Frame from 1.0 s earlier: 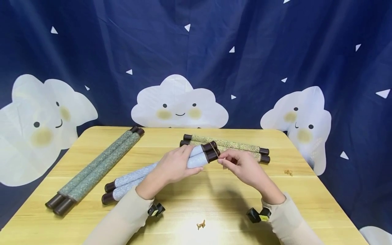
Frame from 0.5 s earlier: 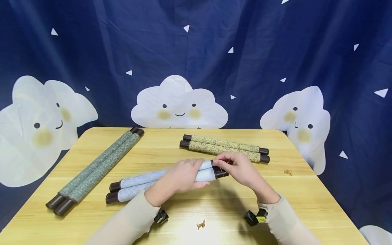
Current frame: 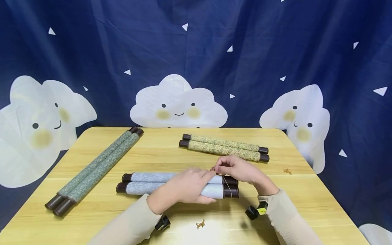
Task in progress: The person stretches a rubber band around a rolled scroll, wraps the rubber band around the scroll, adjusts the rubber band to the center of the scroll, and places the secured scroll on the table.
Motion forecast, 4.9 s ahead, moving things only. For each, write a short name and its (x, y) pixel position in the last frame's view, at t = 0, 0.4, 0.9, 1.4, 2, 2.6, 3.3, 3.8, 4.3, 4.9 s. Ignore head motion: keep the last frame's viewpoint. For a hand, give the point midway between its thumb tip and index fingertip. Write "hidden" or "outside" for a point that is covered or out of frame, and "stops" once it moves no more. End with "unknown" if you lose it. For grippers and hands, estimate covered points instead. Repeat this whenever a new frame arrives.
light blue rolled scroll: (178, 186) (174, 185) (163, 170) (160, 174) (156, 172) (165, 181) (160, 177) (163, 181) (164, 179) (165, 176)
thin tan rubber band: (227, 184) (208, 173) (204, 153) (199, 160) (193, 146) (202, 167) (200, 152) (202, 159) (206, 167) (205, 170)
left hand: (214, 186) (211, 178) (198, 155) (196, 154) (188, 144) (202, 165) (196, 153) (200, 161) (204, 167) (205, 170)
right hand: (216, 172) (207, 174) (208, 175) (197, 195) (207, 175) (190, 204) (222, 154) (208, 163) (210, 168) (206, 169)

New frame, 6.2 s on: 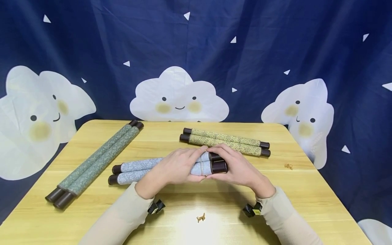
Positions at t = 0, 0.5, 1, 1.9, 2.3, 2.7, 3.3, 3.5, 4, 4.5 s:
right hand: (206, 165) (209, 152) (212, 150) (213, 151) (213, 152) (215, 151) stops

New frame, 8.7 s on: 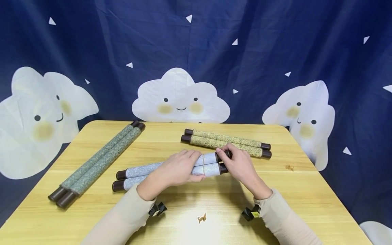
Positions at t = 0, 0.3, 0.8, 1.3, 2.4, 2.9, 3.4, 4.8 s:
light blue rolled scroll: (175, 171) (174, 170) (175, 170) (178, 168) (180, 167) (179, 168) (181, 167) (184, 166)
right hand: (218, 152) (217, 152) (217, 151) (221, 148) (222, 148) (221, 148) (223, 147) (224, 146)

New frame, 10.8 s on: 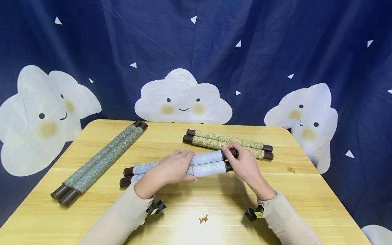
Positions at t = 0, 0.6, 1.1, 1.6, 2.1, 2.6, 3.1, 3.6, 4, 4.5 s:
light blue rolled scroll: (181, 167) (181, 168) (179, 168) (181, 168) (183, 167) (189, 165) stops
right hand: (223, 150) (224, 150) (222, 152) (223, 151) (225, 149) (231, 146) stops

